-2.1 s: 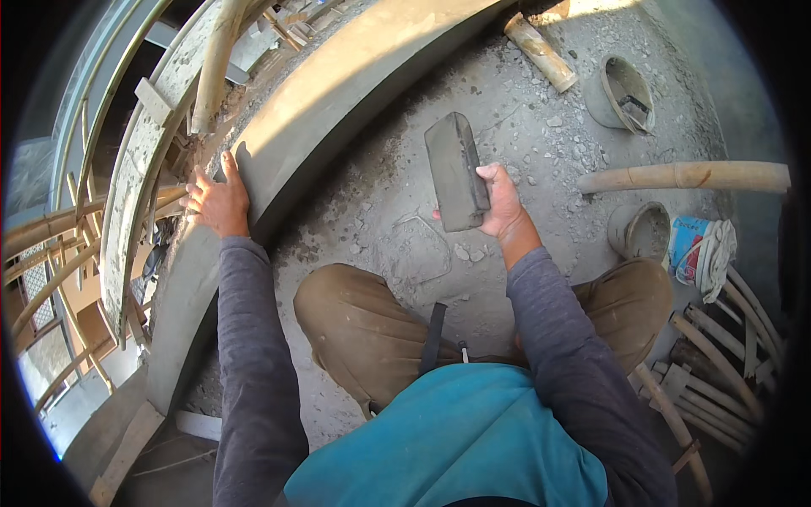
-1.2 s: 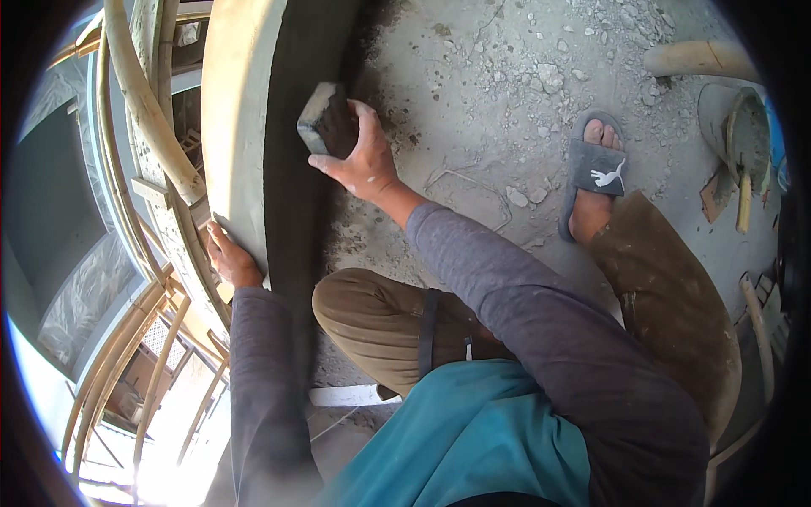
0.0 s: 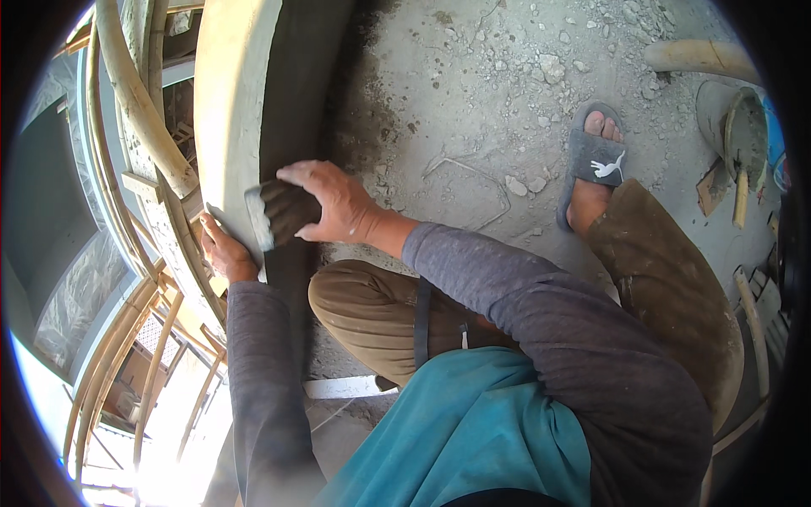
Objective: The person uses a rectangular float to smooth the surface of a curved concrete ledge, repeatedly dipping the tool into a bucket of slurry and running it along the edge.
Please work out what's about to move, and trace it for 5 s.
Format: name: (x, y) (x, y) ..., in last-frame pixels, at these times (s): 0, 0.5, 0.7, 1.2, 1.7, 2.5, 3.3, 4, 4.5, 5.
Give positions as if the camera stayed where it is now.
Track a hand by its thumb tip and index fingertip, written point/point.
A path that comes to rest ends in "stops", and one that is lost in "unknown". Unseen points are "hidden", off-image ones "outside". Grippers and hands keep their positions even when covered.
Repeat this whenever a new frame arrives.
rectangular grey sponge float: (280, 213) (328, 56) (291, 184) (305, 122) (346, 73) (342, 76) (354, 50) (357, 42) (289, 163) (313, 43)
right hand: (297, 219)/(285, 156) (314, 85)/(343, 35) (298, 210)/(305, 143) (295, 105)/(344, 86) (335, 73)/(345, 50) (332, 84)/(347, 55) (346, 49)/(354, 33) (347, 44)/(359, 21) (304, 184)/(302, 115) (309, 81)/(336, 18)

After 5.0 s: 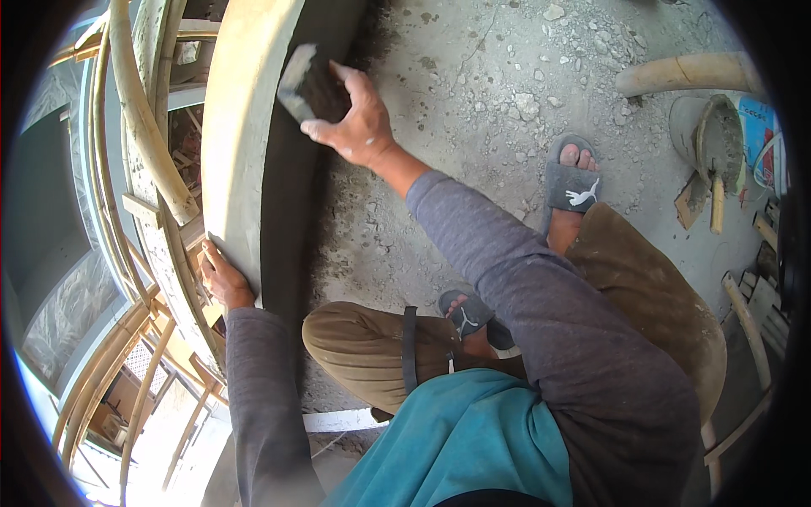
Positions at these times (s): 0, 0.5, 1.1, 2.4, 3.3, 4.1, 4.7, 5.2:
rectangular grey sponge float: (313, 86) (327, 35) (324, 30) (365, 12) (372, 15) (458, 77) (510, 53) outside
left hand: (205, 238)/(209, 243) (205, 237)/(210, 242) (207, 237)/(211, 242) (208, 238)/(210, 243) (219, 236)/(212, 249) (229, 220)/(217, 239) unknown
right hand: (309, 122)/(335, 63) (320, 77)/(349, 17) (315, 67)/(351, 7) (350, 27)/outside (358, 21)/outside (452, 63)/(446, 67) (512, 33)/(496, 47) unknown

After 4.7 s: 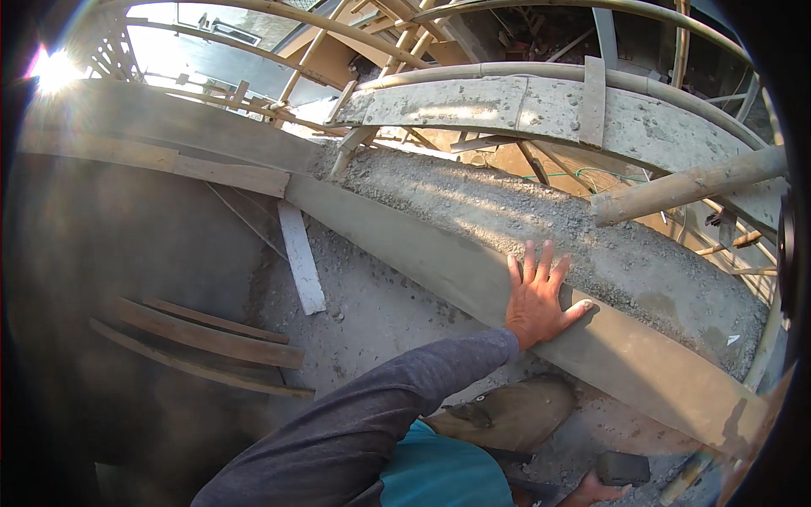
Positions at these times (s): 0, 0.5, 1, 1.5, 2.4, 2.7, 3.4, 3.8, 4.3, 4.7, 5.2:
rectangular grey sponge float: (622, 469) outside hidden outside outside outside (597, 497) (600, 499) (593, 493) (591, 495) outside

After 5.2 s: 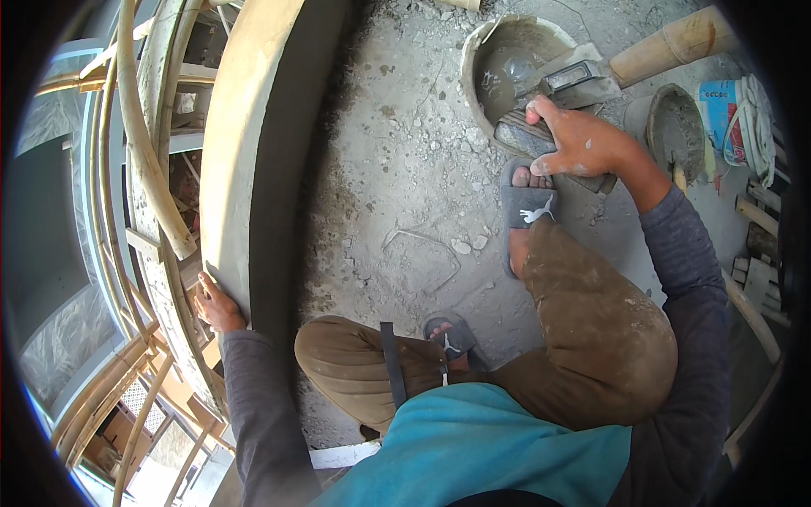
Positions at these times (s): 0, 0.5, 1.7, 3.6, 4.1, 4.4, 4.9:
rectangular grey sponge float: (553, 151) (463, 149) (289, 148) (326, 74) (311, 165) (334, 70) (310, 221)
right hand: (547, 163)/(538, 120) (436, 179)/(419, 113) (277, 172)/(300, 99) (294, 73)/(334, 26) (289, 187)/(324, 135) (315, 48)/(343, 31) (297, 215)/(321, 185)

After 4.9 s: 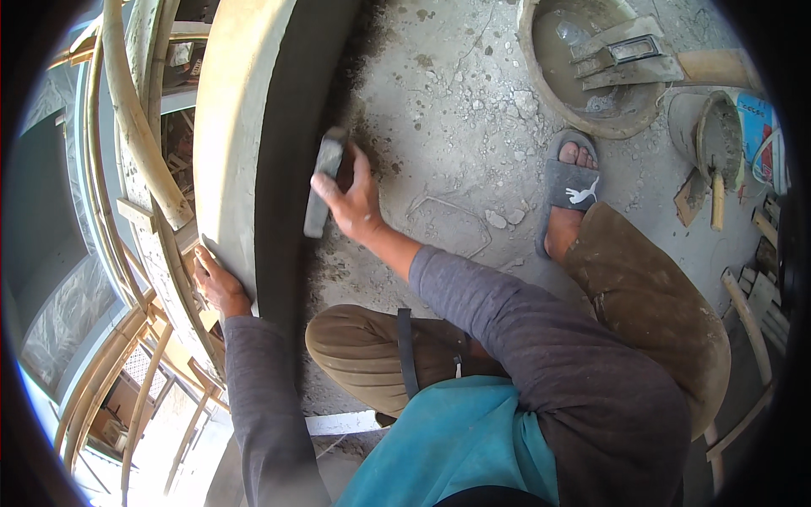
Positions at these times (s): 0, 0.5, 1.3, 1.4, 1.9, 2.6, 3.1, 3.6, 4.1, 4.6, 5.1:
rectangular grey sponge float: (327, 181) (301, 183) (300, 194) (293, 251) (323, 111) (314, 97) (331, 122) (285, 256) outside (310, 208) outside
left hand: (198, 243)/(201, 247) (198, 239)/(200, 245) (199, 234)/(202, 240) (200, 236)/(202, 243) (199, 235)/(201, 244) (198, 238)/(200, 245) (200, 235)/(202, 242) (203, 235)/(202, 241) (207, 238)/(203, 247) (210, 236)/(202, 246) (221, 226)/(208, 243)
right hand: (314, 176)/(342, 140) (286, 177)/(332, 143) (292, 178)/(329, 160) (281, 241)/(322, 206) (302, 116)/(349, 74) (293, 85)/(349, 43) (309, 151)/(353, 86) (290, 279)/(288, 225) outside (310, 240)/(322, 170) (354, 8)/outside

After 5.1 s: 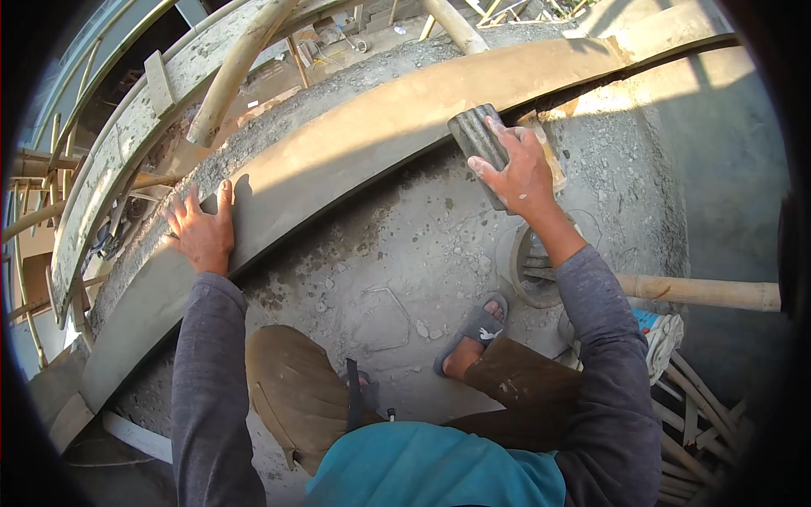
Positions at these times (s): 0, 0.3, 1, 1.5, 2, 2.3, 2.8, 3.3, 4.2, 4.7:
rectangular grey sponge float: (484, 150) (476, 123) (514, 97) (409, 147) (409, 157) (529, 96) (523, 93) (528, 87) (495, 105) (517, 109)
right hand: (477, 159)/(494, 116) (464, 134)/(481, 106) (499, 100)/(525, 90) (401, 166)/(411, 128) (398, 180)/(410, 138) (512, 91)/(537, 86) (511, 97)/(536, 90) (516, 94)/(535, 84) (488, 121)/(507, 97) (539, 96)/(546, 110)

